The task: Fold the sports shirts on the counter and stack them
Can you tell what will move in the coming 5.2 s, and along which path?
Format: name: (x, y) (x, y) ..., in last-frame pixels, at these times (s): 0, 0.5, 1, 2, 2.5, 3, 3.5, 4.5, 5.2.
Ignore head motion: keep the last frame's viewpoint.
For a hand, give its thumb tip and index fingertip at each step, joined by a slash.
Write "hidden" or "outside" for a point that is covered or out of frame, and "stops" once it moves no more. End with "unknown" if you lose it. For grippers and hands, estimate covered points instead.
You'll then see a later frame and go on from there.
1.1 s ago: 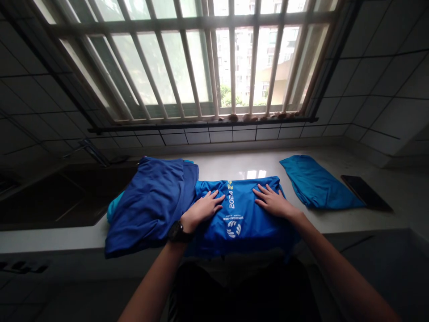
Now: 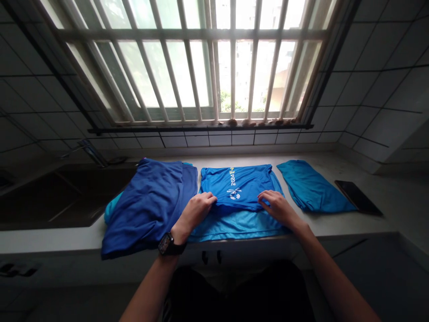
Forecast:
blue gradient sports shirt with 2024 print: (238, 200) (238, 201) (238, 206) (239, 210) (238, 210) (237, 209) (238, 208) (240, 210) (242, 210)
left hand: (210, 203)/(215, 205) (201, 204)/(208, 204) (203, 242)/(207, 244) (219, 217)/(220, 205) stops
right hand: (259, 203)/(257, 204) (261, 202)/(257, 202) (277, 232)/(273, 235) (260, 194)/(262, 201) (268, 184)/(269, 177) (276, 181)/(278, 172) (270, 197)/(276, 197) (287, 191)/(282, 181) (242, 202)/(241, 189)

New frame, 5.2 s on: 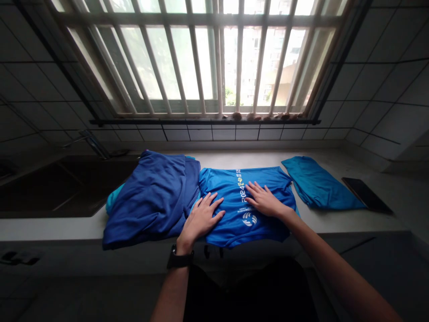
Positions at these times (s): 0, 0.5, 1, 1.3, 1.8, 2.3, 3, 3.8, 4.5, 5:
blue gradient sports shirt with 2024 print: (245, 205) (246, 203) (252, 192) (248, 198) (243, 192) (243, 195) (246, 210) (242, 193) (245, 213) (215, 213)
left hand: (222, 212)/(223, 200) (225, 222)/(221, 206) (218, 190)/(219, 190) (220, 180)/(220, 180) (222, 188)/(223, 181) (233, 239)/(236, 212) (207, 222)/(211, 216) (228, 196)/(230, 189) (223, 203)/(217, 199) (197, 204)/(197, 191)
right hand: (246, 197)/(245, 185) (252, 183)/(253, 175) (257, 188)/(265, 179) (259, 194)/(261, 197) (260, 189)/(259, 180) (274, 233)/(263, 207) (293, 224)/(286, 222) (252, 201)/(251, 190) (250, 183)/(257, 178) (221, 170)/(222, 168)

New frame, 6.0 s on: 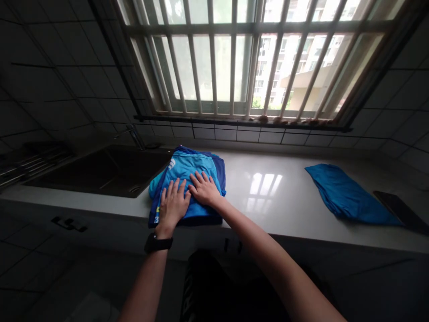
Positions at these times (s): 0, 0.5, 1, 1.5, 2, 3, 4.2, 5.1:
teal sports shirt with chest logos: (346, 196) (346, 196) (311, 198) (279, 188) (273, 186) (258, 183) (259, 192) (262, 186)
left hand: (187, 192)/(185, 180) (185, 189)/(183, 179) (186, 189)/(182, 179) (186, 191)/(183, 182) (251, 189)/(257, 185) (201, 160)/(205, 163) (240, 183)/(238, 185) (236, 170)/(232, 162)
right hand: (188, 187)/(190, 176) (302, 185)/(301, 177) (305, 181)/(301, 184) (315, 157)/(308, 161) (291, 152)/(282, 155) (295, 165)/(290, 164) (284, 159)/(283, 155) (289, 166)/(293, 159)

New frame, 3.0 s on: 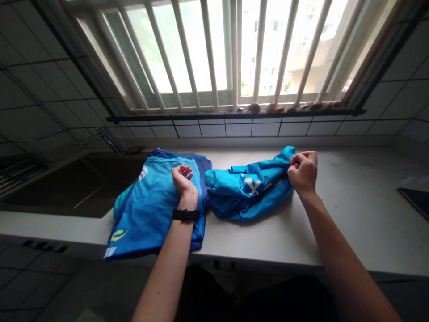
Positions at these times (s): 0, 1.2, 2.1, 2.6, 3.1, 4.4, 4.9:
teal sports shirt with chest logos: (249, 189) (249, 202) (254, 192) (249, 218) (253, 209) (247, 216) (249, 220)
left hand: (178, 165)/(184, 168) (228, 189)/(226, 191) (221, 174)/(216, 165) (245, 211)/(247, 202) (224, 180)/(214, 165) (237, 197)/(232, 187) (232, 187)/(232, 183)
right hand: (295, 163)/(289, 162) (280, 158)/(279, 152) (287, 163)/(293, 155) (285, 158)/(281, 151) unknown

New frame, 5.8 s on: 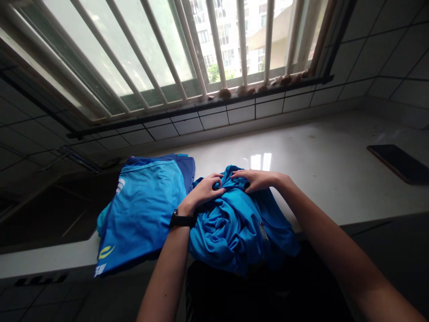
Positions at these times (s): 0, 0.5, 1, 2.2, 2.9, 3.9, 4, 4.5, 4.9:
teal sports shirt with chest logos: (240, 224) (238, 251) (244, 233) (244, 213) (245, 215) (250, 212) (252, 210) (255, 204) (260, 205)
left hand: (227, 191)/(222, 190) (200, 235)/(222, 219) (232, 186)/(226, 182) (203, 174)/(202, 172) (213, 181)/(212, 180) (214, 179)/(209, 166) (218, 185)/(208, 166) (213, 180)/(211, 171) (220, 183)/(219, 179)
right hand: (245, 194)/(228, 179) (245, 198)/(238, 197) (225, 178)/(225, 174) (252, 151)/(246, 151) (257, 164)/(248, 167) (252, 166)/(253, 155) (250, 170)/(253, 157) (258, 160)/(260, 150) (259, 164)/(258, 152)

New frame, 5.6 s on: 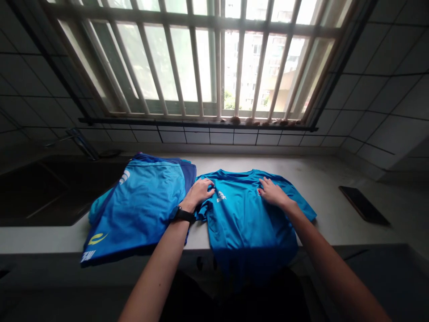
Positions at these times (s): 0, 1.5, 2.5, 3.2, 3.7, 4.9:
left hand: (213, 190)/(216, 188) (182, 175)/(181, 169) (188, 177)/(190, 173) (181, 180)/(178, 168) (206, 188)/(206, 187) (205, 183)/(205, 179)
right hand: (259, 188)/(259, 180) (261, 176)/(262, 172) (247, 177)/(250, 171) (229, 190)/(226, 184) (258, 180)/(253, 173) (261, 183)/(261, 176)

